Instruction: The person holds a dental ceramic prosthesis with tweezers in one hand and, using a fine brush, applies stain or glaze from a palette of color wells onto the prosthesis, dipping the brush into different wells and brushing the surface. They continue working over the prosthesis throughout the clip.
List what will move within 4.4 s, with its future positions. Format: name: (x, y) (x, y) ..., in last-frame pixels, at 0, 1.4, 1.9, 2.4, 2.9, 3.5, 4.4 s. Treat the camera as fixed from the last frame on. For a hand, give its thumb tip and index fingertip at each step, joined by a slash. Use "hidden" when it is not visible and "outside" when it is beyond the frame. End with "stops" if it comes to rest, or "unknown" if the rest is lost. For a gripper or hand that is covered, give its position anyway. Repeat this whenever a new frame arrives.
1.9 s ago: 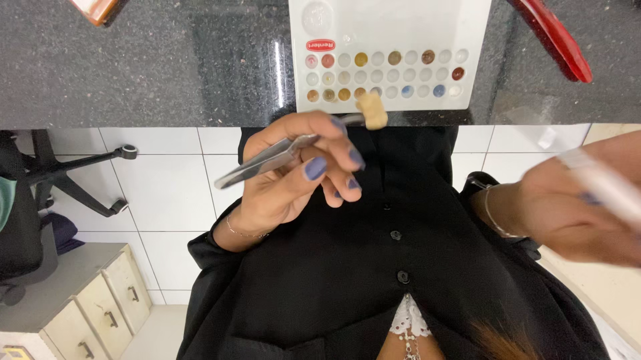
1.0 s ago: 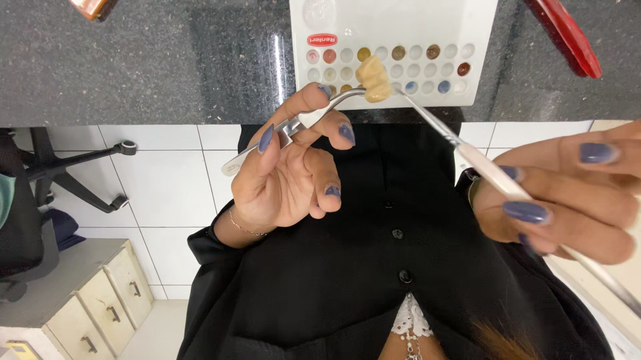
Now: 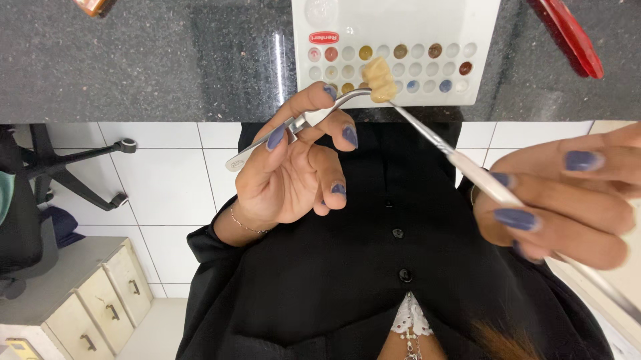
ivory ceramic dental bridge: (380, 80) (404, 139) (401, 136) (398, 140) (399, 139) (392, 133) (379, 62)
curved metal tweezers: (296, 124) (372, 162) (371, 159) (372, 162) (371, 161) (343, 182) (374, 107)
fine white-handled brush: (509, 201) (529, 240) (549, 197) (521, 224) (537, 216) (584, 183) (439, 139)
left hand: (277, 128)/(328, 92) (385, 161)/(401, 160) (382, 160)/(398, 158) (382, 165)/(396, 161) (381, 163)/(395, 161) (379, 168)/(391, 160) (387, 116)/(406, 90)
right hand: (537, 229)/(536, 223) (532, 269)/(528, 247) (541, 235)/(534, 225) (515, 241)/(515, 214) (514, 238)/(526, 226) (611, 226)/(582, 187) (362, 169)/(406, 165)

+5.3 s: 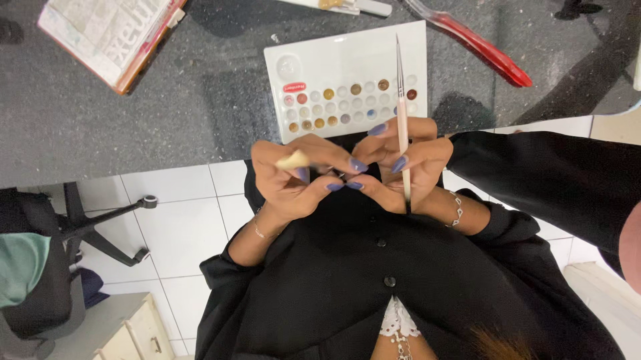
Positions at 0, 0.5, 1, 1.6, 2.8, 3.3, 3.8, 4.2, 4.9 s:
ivory ceramic dental bridge: (293, 160) (349, 133) (374, 136) (379, 132) (380, 135) (380, 134) (379, 133) (380, 131) (376, 126)
curved metal tweezers: (330, 172) (357, 171) (358, 156) (362, 148) (363, 149) (363, 149) (363, 148) (364, 146) (361, 143)
fine white-handled brush: (403, 130) (488, 123) (502, 129) (507, 165) (506, 160) (514, 156) (512, 145) (515, 157) (520, 146)
left hand: (339, 176)/(306, 171) (357, 164)/(367, 152) (356, 154)/(363, 144) (362, 150)/(365, 133) (363, 151)/(366, 135) (364, 149)/(367, 134) (364, 150)/(368, 134) (365, 150)/(369, 134) (361, 144)/(365, 133)
right hand: (360, 178)/(403, 151) (456, 129)/(448, 102) (479, 134)/(493, 101) (475, 183)/(444, 153) (467, 173)/(440, 145) (478, 173)/(449, 143) (481, 167)/(449, 139) (474, 170)/(447, 144) (482, 157)/(455, 133)

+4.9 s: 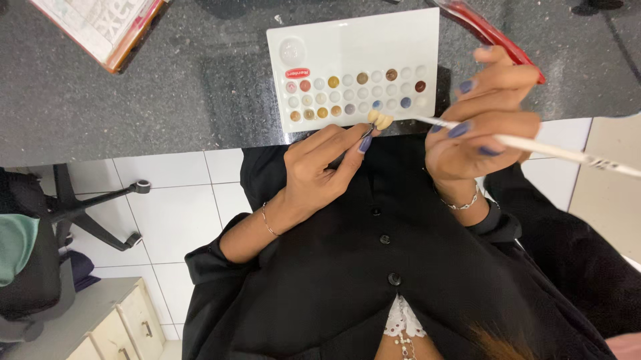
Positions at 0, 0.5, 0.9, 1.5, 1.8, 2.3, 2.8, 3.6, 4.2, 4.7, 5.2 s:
ivory ceramic dental bridge: (380, 119) (379, 119) (380, 120) (381, 119) (381, 119) (373, 116) (368, 113) (359, 112) (361, 112) (363, 114) (355, 124)
curved metal tweezers: (364, 136) (364, 135) (364, 136) (365, 136) (365, 135) (360, 133) (358, 131) (352, 131) (354, 131) (355, 130) (346, 140)
fine white-handled brush: (529, 145) (512, 161) (516, 159) (520, 152) (526, 146) (524, 149) (533, 138) (514, 155) (514, 154) (516, 150) (509, 131)
left hand: (363, 137)/(368, 125) (364, 138)/(370, 124) (365, 137)/(371, 125) (363, 138)/(369, 126) (364, 137)/(370, 125) (359, 137)/(368, 123) (357, 136)/(364, 124) (354, 136)/(362, 120) (354, 136)/(362, 124) (353, 136)/(360, 126) (343, 143)/(360, 149)
right hand: (489, 155)/(461, 129) (463, 176)/(433, 149) (464, 171)/(437, 145) (472, 168)/(447, 137) (487, 157)/(462, 127) (478, 154)/(449, 127) (482, 136)/(471, 112) (474, 163)/(439, 133) (476, 161)/(441, 131) (477, 161)/(445, 130) (472, 140)/(465, 122)

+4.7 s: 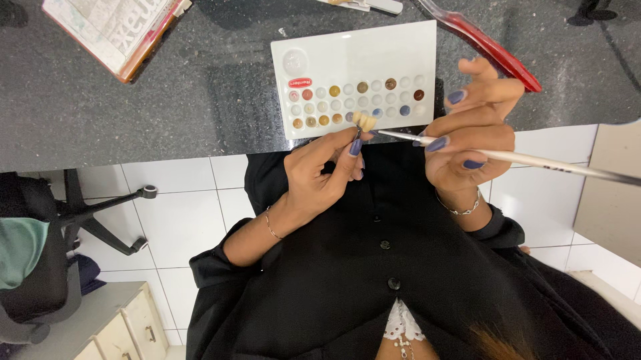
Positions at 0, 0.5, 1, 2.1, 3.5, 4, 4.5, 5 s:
ivory ceramic dental bridge: (365, 121) (356, 131) (359, 158) (365, 161) stops
curved metal tweezers: (357, 137) (347, 146) (350, 165) stops
fine white-handled brush: (513, 157) (506, 138) (503, 103) (502, 102) (506, 98) (506, 100) stops
left hand: (354, 142)/(361, 133) (344, 150)/(361, 156) (350, 165)/(357, 168) (353, 166)/(365, 161) (355, 167)/(366, 162) (355, 168)/(367, 159) (354, 166)/(364, 163) (353, 166)/(362, 164)
right hand: (474, 167)/(444, 137) (469, 147)/(463, 129) (472, 124)/(445, 121) (474, 127)/(448, 124) (478, 121)/(452, 117) (481, 124)/(453, 120) stops

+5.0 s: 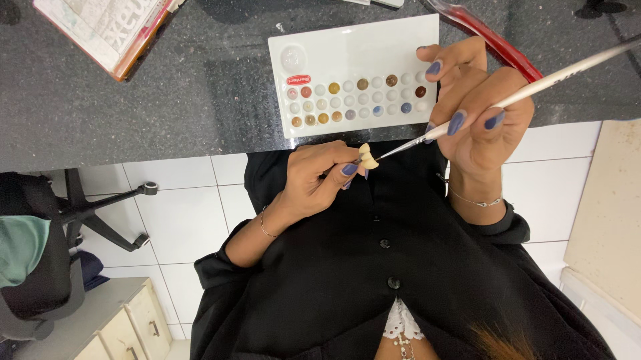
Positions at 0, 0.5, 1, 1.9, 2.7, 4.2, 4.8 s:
ivory ceramic dental bridge: (368, 157) (370, 158) (375, 157) (390, 146) (392, 146) (360, 130) (361, 135)
curved metal tweezers: (356, 162) (358, 162) (361, 162) (376, 153) (377, 153) (350, 143) (352, 147)
fine white-handled brush: (514, 98) (511, 102) (536, 102) (521, 155) (519, 167) (545, 172) (505, 205)
left hand: (354, 164)/(362, 161) (355, 164)/(364, 161) (361, 163)/(367, 158) (371, 157)/(376, 149) (371, 157)/(376, 148) (349, 149)/(367, 146) (353, 155)/(366, 152)
right hand: (488, 123)/(458, 119) (488, 125)/(455, 120) (521, 122)/(481, 115) (474, 188)/(447, 148) (452, 194)/(430, 153) (497, 168)/(501, 150) (446, 217)/(439, 183)

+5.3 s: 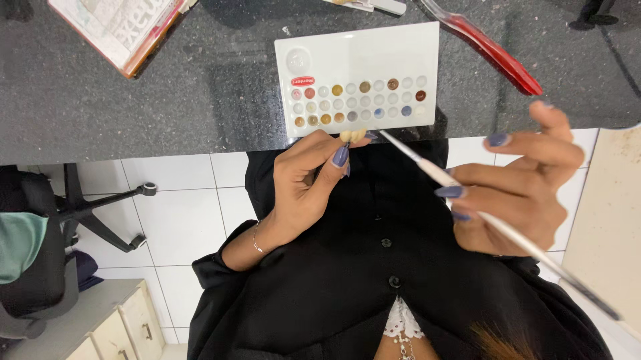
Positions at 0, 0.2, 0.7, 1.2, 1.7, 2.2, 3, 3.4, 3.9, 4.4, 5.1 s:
ivory ceramic dental bridge: (353, 134) (348, 133) (353, 133) (355, 132) (350, 129) (378, 161) (385, 148) (402, 191) (361, 189) (339, 152) (349, 137)
curved metal tweezers: (345, 148) (342, 146) (347, 147) (348, 144) (342, 142) (369, 172) (375, 165) (382, 189) (370, 196) (358, 185) (361, 175)
fine white-handled brush: (493, 220) (472, 226) (471, 230) (477, 228) (482, 204) (526, 137) (513, 87) (517, 89) (512, 93) (473, 115) (458, 117)
left hand: (347, 154)/(362, 140) (344, 153)/(358, 137) (348, 152)/(361, 137) (351, 151)/(363, 136) (344, 151)/(361, 140) (364, 178)/(391, 173) (370, 177)/(399, 172) (374, 194)/(389, 181) (370, 194)/(375, 183) (357, 173)/(360, 165) (360, 161)/(365, 165)
right hand: (447, 214)/(453, 193) (434, 232)/(431, 199) (428, 223)/(431, 197) (431, 225)/(434, 200) (465, 205)/(468, 183) (511, 140)/(531, 132) (514, 106)/(526, 89) (505, 99)/(517, 90) (516, 118)/(523, 93) (472, 125)/(472, 107) (439, 121)/(447, 113)

